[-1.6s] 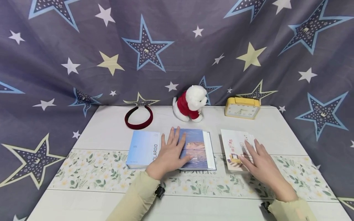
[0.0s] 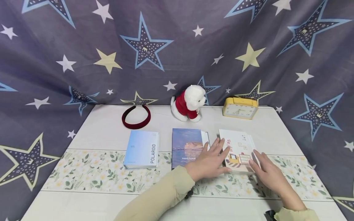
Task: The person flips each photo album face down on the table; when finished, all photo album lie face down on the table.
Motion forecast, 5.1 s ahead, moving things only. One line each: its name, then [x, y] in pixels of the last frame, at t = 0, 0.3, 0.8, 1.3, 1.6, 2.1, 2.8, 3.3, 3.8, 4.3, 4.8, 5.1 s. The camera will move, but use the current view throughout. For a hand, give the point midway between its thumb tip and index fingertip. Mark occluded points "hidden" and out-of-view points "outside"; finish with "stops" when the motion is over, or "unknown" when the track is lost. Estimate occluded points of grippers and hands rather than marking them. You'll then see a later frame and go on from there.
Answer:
right hand: [248, 155] [252, 152] [257, 150] [260, 148] [261, 148] [262, 147] [264, 145] [261, 144] [250, 147] [242, 149] [234, 154] [233, 156]

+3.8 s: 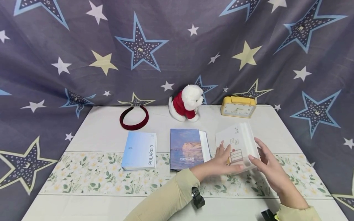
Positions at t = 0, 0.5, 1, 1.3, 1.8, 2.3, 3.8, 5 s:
left hand: [232, 154] [232, 146] [229, 145] [229, 145] [231, 145] [225, 144] [225, 157] [220, 158]
right hand: [248, 146] [240, 148] [232, 154] [230, 156] [234, 157] [237, 157] [241, 157] [234, 158]

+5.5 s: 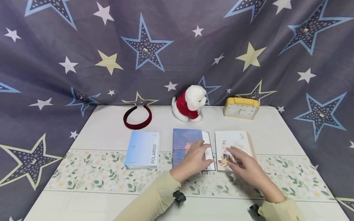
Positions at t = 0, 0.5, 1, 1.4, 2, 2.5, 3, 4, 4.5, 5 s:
left hand: [208, 152] [194, 152] [189, 154] [187, 156] [186, 157] [184, 156] [184, 155] [188, 149] [187, 143] [185, 142]
right hand: [223, 155] [209, 152] [202, 150] [200, 149] [204, 146] [207, 145] [209, 143] [205, 143] [199, 144] [190, 151]

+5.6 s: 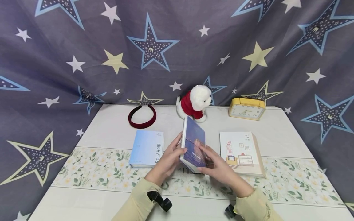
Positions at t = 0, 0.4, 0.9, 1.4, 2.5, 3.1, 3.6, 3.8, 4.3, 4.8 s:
left hand: [182, 140] [177, 140] [179, 144] [184, 149] [183, 157] [174, 151] [149, 146] [146, 147] stops
right hand: [194, 155] [197, 155] [199, 155] [200, 156] [198, 159] [189, 159] [176, 160] [170, 158] [159, 156] [155, 155]

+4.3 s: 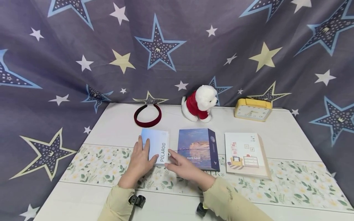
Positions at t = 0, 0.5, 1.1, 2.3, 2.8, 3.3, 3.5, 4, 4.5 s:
left hand: [149, 147] [149, 147] [149, 145] [156, 144] [154, 142] [151, 140] [148, 139] [144, 140] [139, 142]
right hand: [164, 155] [159, 154] [167, 149] [165, 147] [161, 148] [156, 158] [157, 159] stops

